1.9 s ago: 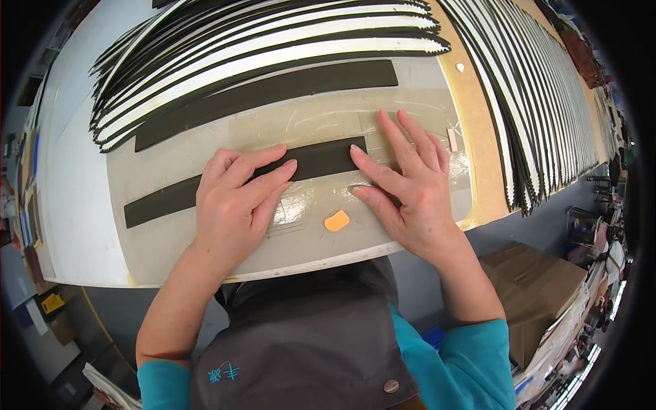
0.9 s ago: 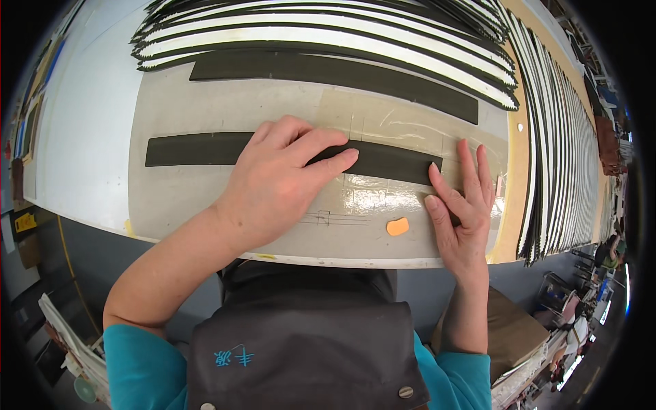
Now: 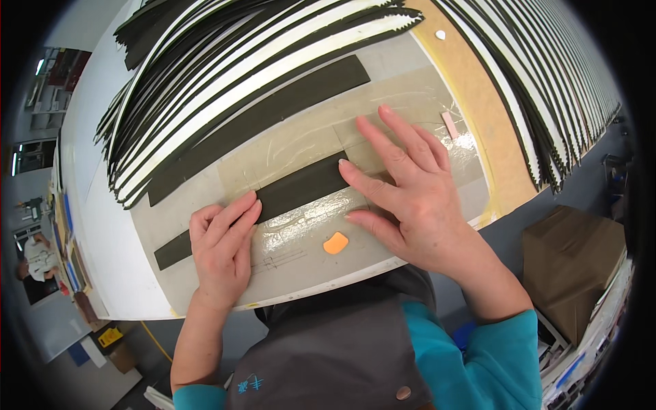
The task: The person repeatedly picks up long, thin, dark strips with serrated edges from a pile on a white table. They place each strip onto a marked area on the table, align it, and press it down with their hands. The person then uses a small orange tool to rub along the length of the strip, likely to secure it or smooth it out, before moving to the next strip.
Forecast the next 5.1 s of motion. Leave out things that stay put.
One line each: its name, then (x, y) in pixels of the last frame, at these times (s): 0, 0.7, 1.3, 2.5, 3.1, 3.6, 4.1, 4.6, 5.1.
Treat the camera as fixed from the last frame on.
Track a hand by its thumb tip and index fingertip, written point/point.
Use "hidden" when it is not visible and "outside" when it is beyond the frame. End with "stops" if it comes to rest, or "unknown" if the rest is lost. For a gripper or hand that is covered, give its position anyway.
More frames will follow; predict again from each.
folded dark strip with square ends: (263, 202) (270, 195) (222, 219) (222, 219) (222, 219) (222, 219) (253, 207) (252, 125) (242, 129)
small orange chalk piece: (335, 243) (335, 243) (328, 245) (275, 172) (284, 209) (313, 217) (351, 235) stops
dark strip with white lining and serrated pointed ends: (251, 84) (251, 84) (251, 84) (251, 84) (251, 84) (251, 84) (251, 84) (251, 84) (247, 100)
left hand: (249, 226)/(256, 206) (253, 222)/(260, 202) (268, 223)/(277, 196) (272, 222)/(279, 196) (270, 223)/(277, 198) (271, 223)/(278, 201) (197, 243)/(177, 231) (179, 164)/(175, 159) (184, 144)/(170, 134)
right hand: (358, 216)/(352, 173) (388, 188)/(387, 160) (350, 239)/(346, 229) (286, 163)/(291, 150) (300, 198)/(298, 191) (328, 208)/(329, 194) (356, 176)/(345, 145) (357, 60)/(358, 48) (397, 45)/(391, 19)

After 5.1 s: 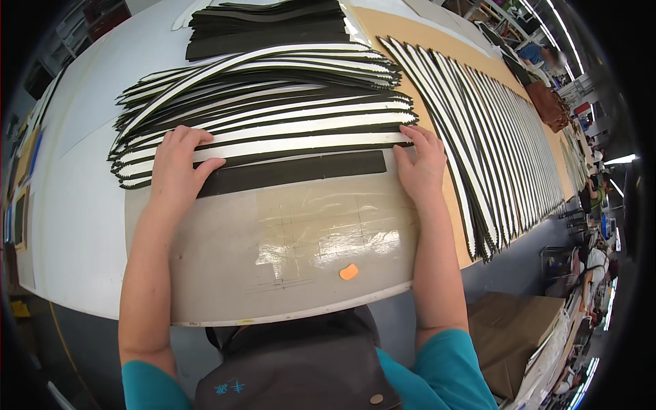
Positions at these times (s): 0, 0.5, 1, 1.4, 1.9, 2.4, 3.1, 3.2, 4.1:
dark strip with white lining and serrated pointed ends: (269, 147) (271, 150) (271, 189) (283, 233) (287, 230) (321, 228) (270, 232) (270, 230) (264, 227)
left hand: (213, 157)/(206, 142) (220, 161)/(204, 150) (151, 211)/(153, 201) (199, 247)/(198, 234) (271, 262)/(285, 239) (316, 240)/(329, 229) (332, 238)/(355, 223) (333, 237)/(356, 223) (346, 233)/(350, 209)
right hand: (398, 149)/(402, 130) (397, 151)/(407, 134) (413, 178)/(420, 160) (404, 239)/(419, 212) (392, 244)/(410, 215) (395, 242)/(411, 213) (393, 225)/(405, 202) (387, 225)/(398, 202) (371, 236)/(361, 210)

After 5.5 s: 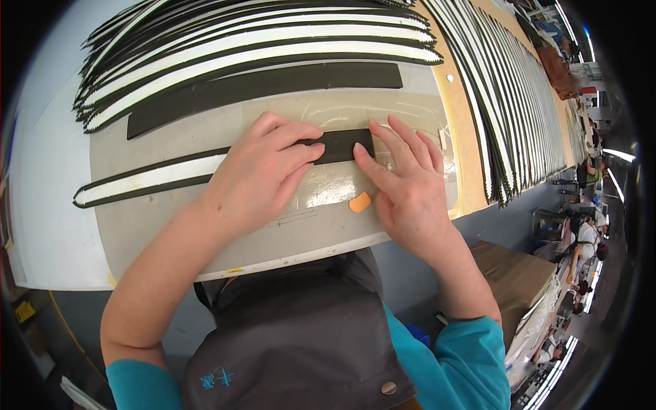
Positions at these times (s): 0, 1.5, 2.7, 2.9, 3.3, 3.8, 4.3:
dark strip with white lining and serrated pointed ends: (218, 166) (191, 170) (175, 169) (179, 167) (191, 166) (193, 167) (259, 161)
left hand: (299, 167)/(318, 152) (292, 169)/(310, 136) (280, 114)/(299, 103) (270, 126)/(285, 110) (278, 153)/(291, 129) (278, 154)/(292, 137) (268, 167)/(294, 140)
right hand: (384, 181)/(362, 153) (388, 178)/(358, 155) (396, 172)/(365, 148) (399, 172)/(366, 146) (402, 171)/(367, 147) (405, 177)/(368, 149) (398, 172)/(380, 151)

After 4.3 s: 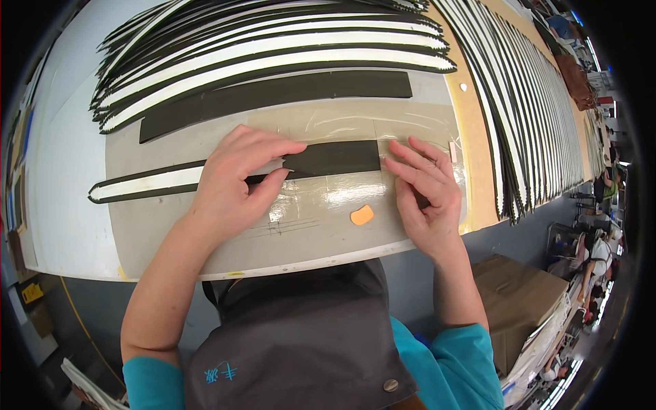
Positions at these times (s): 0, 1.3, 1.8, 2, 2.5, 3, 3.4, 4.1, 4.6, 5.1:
dark strip with white lining and serrated pointed ends: (264, 168) (261, 169) (257, 169) (289, 163) (270, 158) (302, 156) (284, 156) (279, 150) (275, 151) (272, 154)
left hand: (274, 174)/(298, 149) (277, 177)/(290, 152) (276, 171)/(301, 153) (277, 172)/(303, 156) (277, 169)/(306, 156) (269, 175)/(295, 152) (253, 181)/(270, 155) (285, 158)/(283, 135) (286, 159)/(283, 138) (289, 160)/(277, 149)
right hand: (405, 183)/(386, 161) (370, 167)/(370, 137) (377, 165)/(368, 151) (380, 169)/(370, 155) (377, 173)/(369, 152) (337, 188)/(329, 150) (349, 190)/(345, 153) (322, 161)/(336, 133) (317, 162)/(324, 138) (313, 156)/(322, 146)

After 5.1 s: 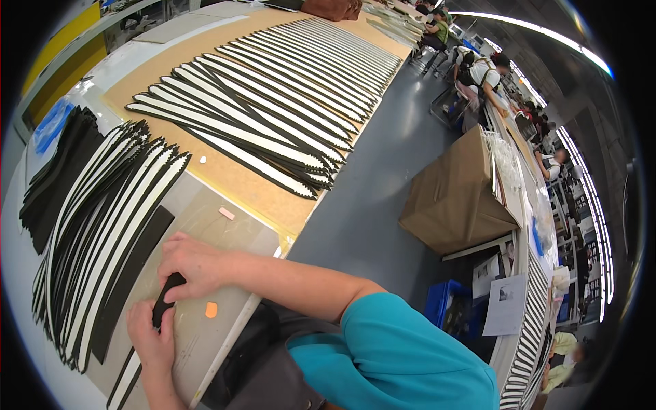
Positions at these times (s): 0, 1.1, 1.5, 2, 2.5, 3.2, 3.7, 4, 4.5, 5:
dark strip with white lining and serrated pointed ends: (157, 317) (151, 309) (138, 318) (139, 313) (137, 315) (131, 310) (142, 324) (160, 336) (162, 328) (163, 328)
left hand: (170, 310)/(158, 311) (151, 308)/(151, 304) (142, 311)/(142, 306) (136, 307)/(136, 302) (133, 307)/(134, 316) (124, 312)/(124, 318) (140, 338)/(134, 325) (167, 343)/(160, 324) (171, 335)/(166, 317) (172, 334)/(168, 314)
right hand: (174, 298)/(172, 289) (168, 303)/(169, 296) (159, 308)/(161, 300) (155, 305)/(155, 299) (154, 304)/(153, 298) (151, 298)/(151, 291) (163, 300)/(159, 288) (201, 276)/(195, 265) (209, 274)/(194, 269) (208, 273)/(195, 273)

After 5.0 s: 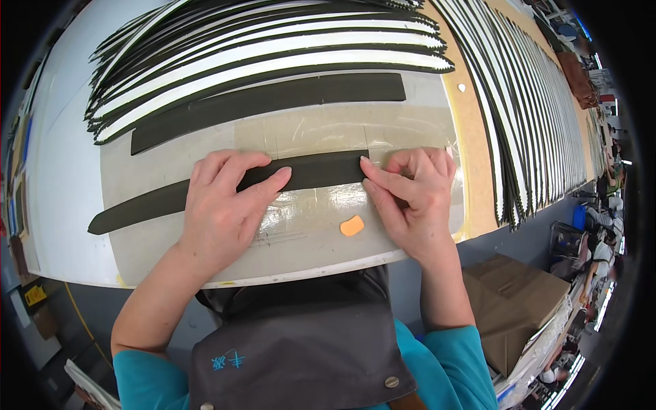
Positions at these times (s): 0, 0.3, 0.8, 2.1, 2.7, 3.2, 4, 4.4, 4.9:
small orange chalk piece: (352, 225) (352, 225) (352, 225) (349, 223) (279, 159) (276, 160) (277, 195) (277, 198) (278, 162)
dark strip with white lining and serrated pointed ends: (253, 178) (249, 178) (227, 186) (251, 179) (174, 198) stops
left hand: (261, 195)/(284, 174) (263, 197)/(280, 177) (255, 199)/(267, 178) (248, 196)/(276, 177) (263, 201)/(285, 180) stops
right hand: (373, 181)/(365, 169) (372, 181)/(364, 169) (376, 181)/(371, 164) (368, 221)/(374, 200) (303, 144)/(309, 142) (302, 145)/(306, 145) (306, 181)/(310, 180) (307, 181)/(312, 181) (304, 146)/(306, 145)

